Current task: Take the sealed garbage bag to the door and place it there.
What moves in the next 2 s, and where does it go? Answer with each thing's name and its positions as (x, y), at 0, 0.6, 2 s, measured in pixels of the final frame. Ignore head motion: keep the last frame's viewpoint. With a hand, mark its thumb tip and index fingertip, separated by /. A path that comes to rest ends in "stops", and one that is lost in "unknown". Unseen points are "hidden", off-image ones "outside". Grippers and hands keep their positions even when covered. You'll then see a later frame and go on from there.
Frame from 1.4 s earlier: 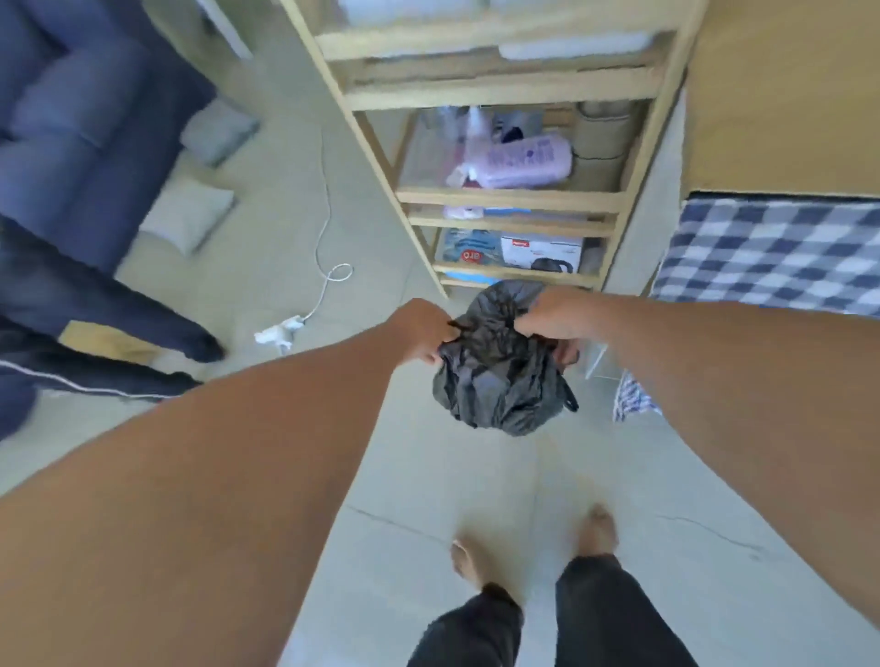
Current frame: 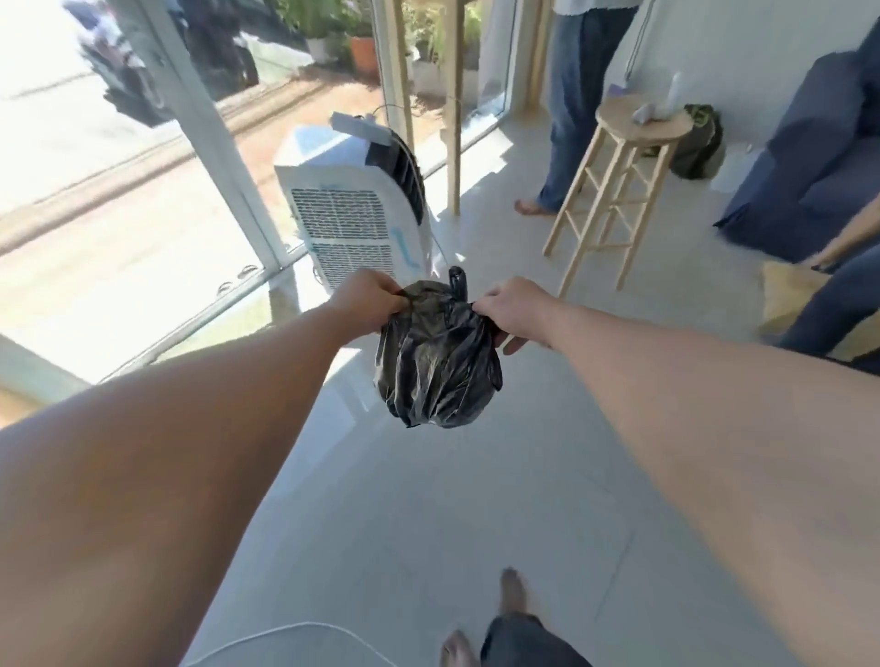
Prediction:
tied black garbage bag: (439, 355) (190, 305) (82, 463)
left hand: (407, 304)/(407, 310) (135, 289)/(142, 290) (57, 474)/(56, 474)
right hand: (483, 311)/(481, 322) (201, 257)/(210, 267) (106, 440)/(102, 442)

